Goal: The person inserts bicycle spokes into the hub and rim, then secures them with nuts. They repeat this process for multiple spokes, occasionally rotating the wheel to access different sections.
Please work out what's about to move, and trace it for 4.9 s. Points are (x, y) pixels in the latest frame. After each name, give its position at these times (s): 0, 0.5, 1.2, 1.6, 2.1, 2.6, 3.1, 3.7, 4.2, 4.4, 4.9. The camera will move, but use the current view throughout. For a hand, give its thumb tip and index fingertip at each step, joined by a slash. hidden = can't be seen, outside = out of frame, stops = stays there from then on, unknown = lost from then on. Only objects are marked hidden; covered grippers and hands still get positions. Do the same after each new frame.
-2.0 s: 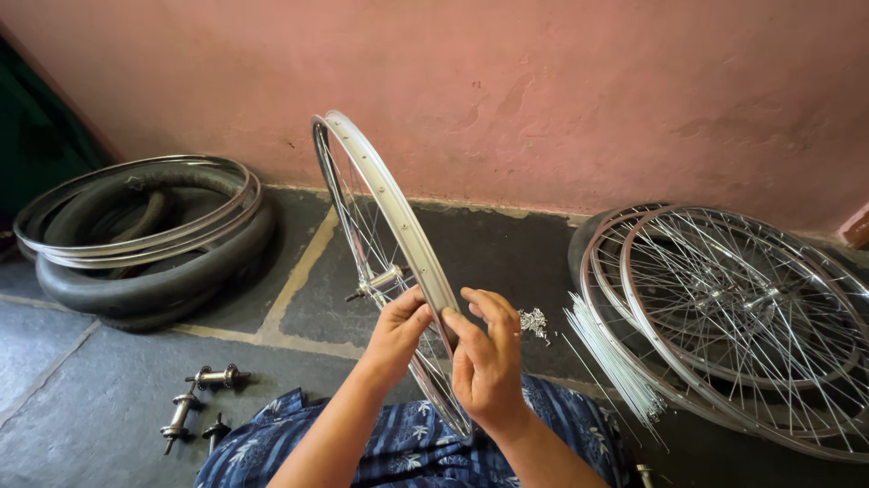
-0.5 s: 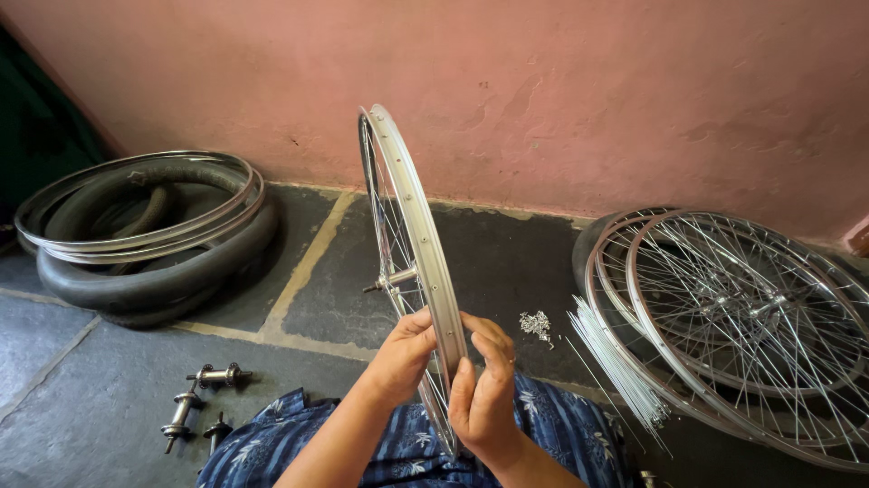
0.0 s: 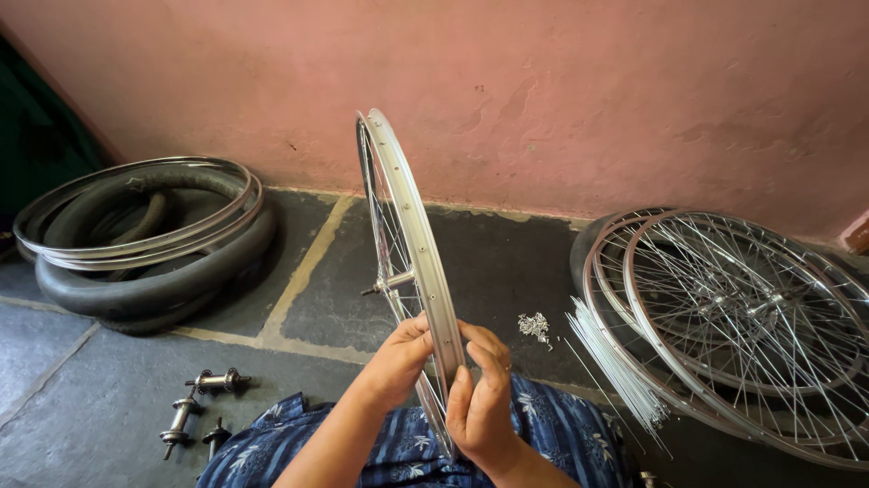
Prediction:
partly laced bicycle wheel: (405, 279) (402, 279) (398, 280) (398, 279) (387, 282) (399, 280) (406, 284) (410, 290) (411, 281) (411, 281) (381, 282)
left hand: (442, 329)/(458, 331) (440, 332)/(456, 335) (443, 341)/(454, 348) (442, 348)/(463, 337) (429, 319)/(431, 313) (432, 322)/(451, 305) (422, 274)/(425, 262) (412, 262)/(419, 250) (406, 230)/(413, 225) (403, 228)/(413, 228) (413, 262)/(381, 214)
right hand: (461, 368)/(471, 342) (462, 372)/(470, 347) (437, 457)/(458, 403) (441, 460)/(458, 408) (446, 444)/(437, 423) (440, 454)/(428, 442) (437, 445)/(428, 429) (419, 435)/(411, 412) (417, 434)/(411, 404) (416, 437)/(411, 404) (410, 438)/(412, 393)

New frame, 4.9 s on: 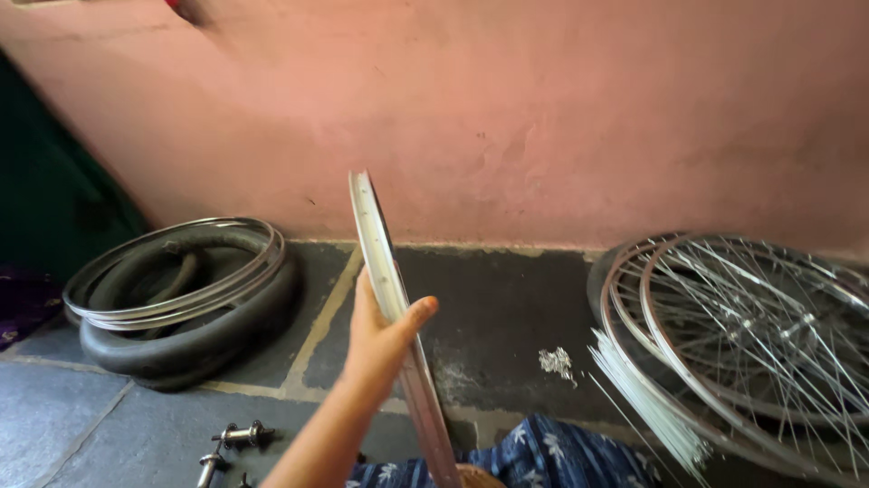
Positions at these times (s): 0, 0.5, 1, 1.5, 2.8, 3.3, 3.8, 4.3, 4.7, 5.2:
partly laced bicycle wheel: (398, 325) (383, 304) (386, 294) (402, 282) (390, 301) (380, 310) (382, 310) stops
thin silver spoke: (629, 423) (629, 423) (629, 423) (629, 423) (621, 400) (443, 378) (430, 358) (415, 354) stops
left hand: (427, 304)/(394, 260) (309, 273)/(323, 237) (335, 222)/(316, 199) (435, 242)/(406, 196) (385, 210)/(360, 182) (361, 220)/(337, 195) (368, 223)/(342, 198) (377, 222)/(354, 195) stops
right hand: outside/(437, 440) outside/(445, 459) (491, 477)/(482, 452) (649, 480)/(645, 457) (681, 474)/(685, 457) (543, 455)/(529, 425) (510, 436)/(502, 409) (486, 427)/(475, 399) stops

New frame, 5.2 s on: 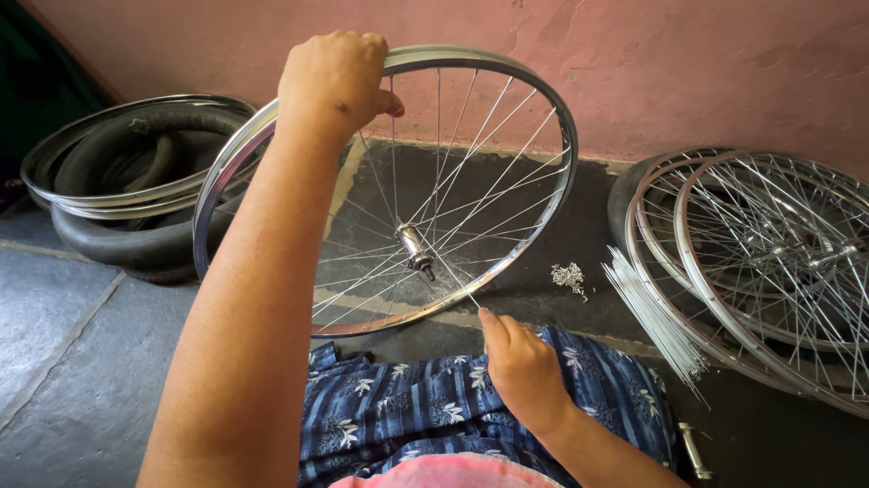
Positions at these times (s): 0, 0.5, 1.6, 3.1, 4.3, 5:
thin silver spoke: (452, 272) (431, 247) hidden hidden hidden hidden
thin silver spoke: hidden hidden hidden (470, 298) (456, 281) (457, 280)
left hand: (396, 113)/(368, 77) (395, 113)/(366, 78) (382, 104)/(349, 68) (390, 114)/(358, 75) stops
right hand: (490, 335)/(484, 311) (458, 297)/(459, 273) (656, 357)/(665, 355) (538, 367)/(529, 347) (502, 338)/(494, 315) (506, 336)/(496, 314)

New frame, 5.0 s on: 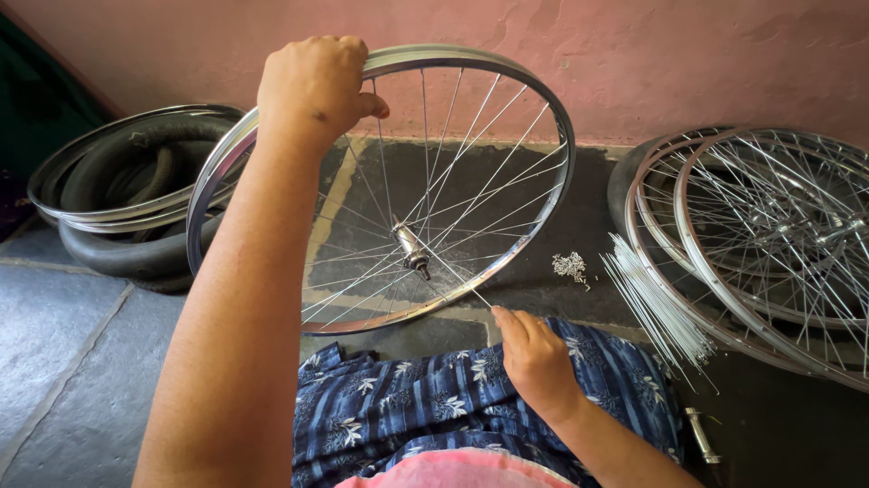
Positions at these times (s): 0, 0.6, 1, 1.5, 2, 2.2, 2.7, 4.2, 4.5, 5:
partly laced bicycle wheel: (396, 216) (395, 216) (397, 216) (391, 214) (356, 216) (358, 216) (383, 211) (412, 214) stops
thin silver spoke: (456, 275) (454, 276) (444, 268) (369, 197) hidden hidden hidden hidden hidden hidden
thin silver spoke: hidden hidden hidden hidden hidden hidden hidden (446, 296) (448, 318) (449, 327)
left hand: (384, 115)/(349, 78) (382, 115)/(345, 82) (383, 114)/(347, 80) (367, 116)/(329, 82) (279, 116)/(234, 90) (283, 114)/(237, 91) (350, 101)/(311, 72) (424, 116)/(399, 74) (422, 116)/(396, 77) (416, 115)/(387, 74)
right hand: (508, 329)/(497, 308) (504, 330)/(494, 308) (488, 315)/(482, 295) (533, 274)/(540, 246) (663, 357)/(676, 353) (666, 343)/(671, 349) (685, 361)/(698, 364) (462, 334)/(456, 310) (452, 341)/(443, 307) (451, 345)/(440, 323)

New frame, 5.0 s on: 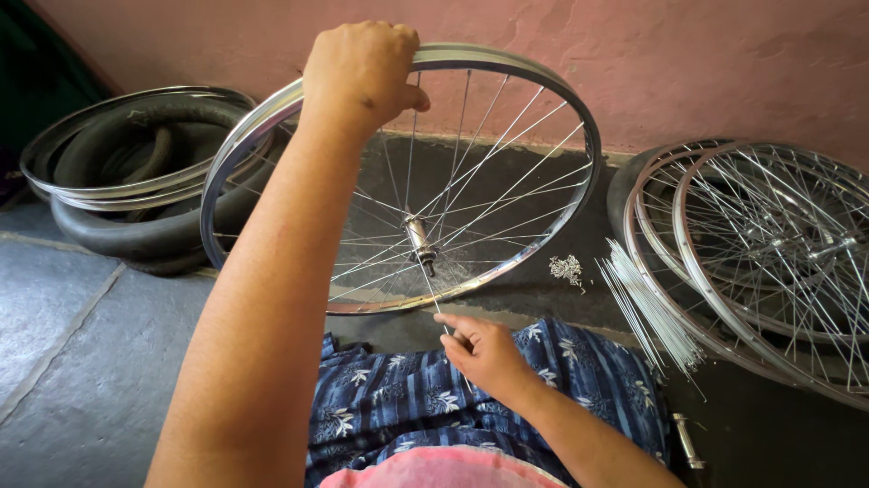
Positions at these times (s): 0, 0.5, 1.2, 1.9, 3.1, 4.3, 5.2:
partly laced bicycle wheel: (411, 207) (409, 205) (407, 206) (408, 207) (412, 208) (438, 202) (441, 212)
thin silver spoke: (444, 323) (443, 310) (443, 311) (445, 313) (423, 259) (419, 182) (419, 182)
left hand: (423, 108)/(397, 66) (417, 108)/(389, 66) (415, 106)/(385, 64) (415, 106)/(386, 66) (421, 109)/(393, 67) (519, 91)/(515, 26) (341, 119)/(313, 109)
right hand: (445, 341)/(435, 319) (440, 335)/(432, 311) (441, 333)/(433, 310) (441, 332)/(433, 310) (425, 308)/(414, 279) (647, 365)/(659, 362) (634, 363)/(644, 360)

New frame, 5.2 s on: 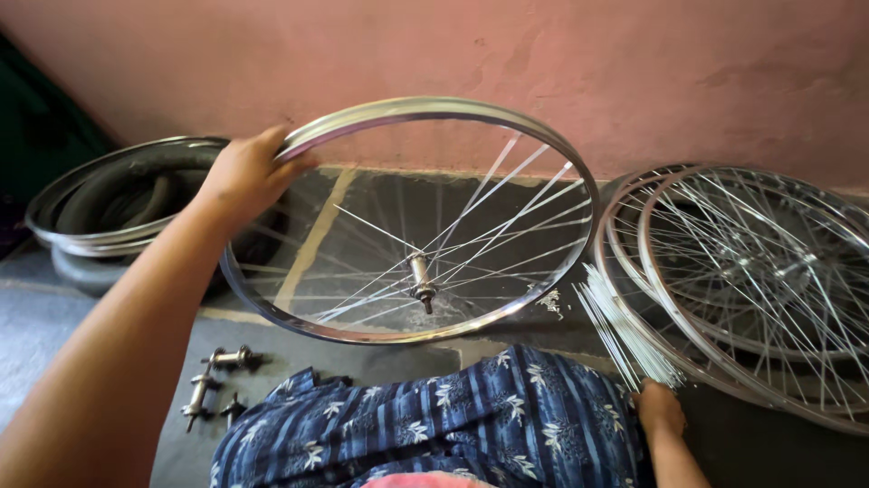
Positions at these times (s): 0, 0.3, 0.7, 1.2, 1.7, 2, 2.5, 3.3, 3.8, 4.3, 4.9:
partly laced bicycle wheel: (414, 244) (408, 240) (406, 236) (407, 238) (409, 241) (411, 241) (411, 242) (404, 239) (396, 230) (405, 235) (399, 237)
thin silver spoke: hidden hidden (628, 338) (473, 356) (448, 320) (447, 319) (447, 322) (355, 219) stops
thin silver spoke: hidden hidden hidden hidden hidden hidden hidden hidden hidden (631, 340) (468, 355)
left hand: (313, 161)/(289, 153) (386, 143)/(349, 112) (367, 136)/(328, 100) (371, 141)/(333, 111) (381, 148)/(345, 112) (384, 148)/(351, 111) (384, 149)/(351, 116) (362, 145)/(329, 109) (350, 131)/(302, 108) (366, 133)/(328, 103) (358, 145)/(318, 119)
right hand: (627, 390)/(637, 386) (640, 385)/(637, 386) (679, 385)/(681, 388) (539, 440)/(538, 420) (484, 372)/(484, 367) (483, 372)/(484, 368) (483, 373)/(483, 369) (569, 325)/(568, 306) (634, 389)/(635, 386) (678, 378)/(682, 379) (519, 428)/(525, 412)

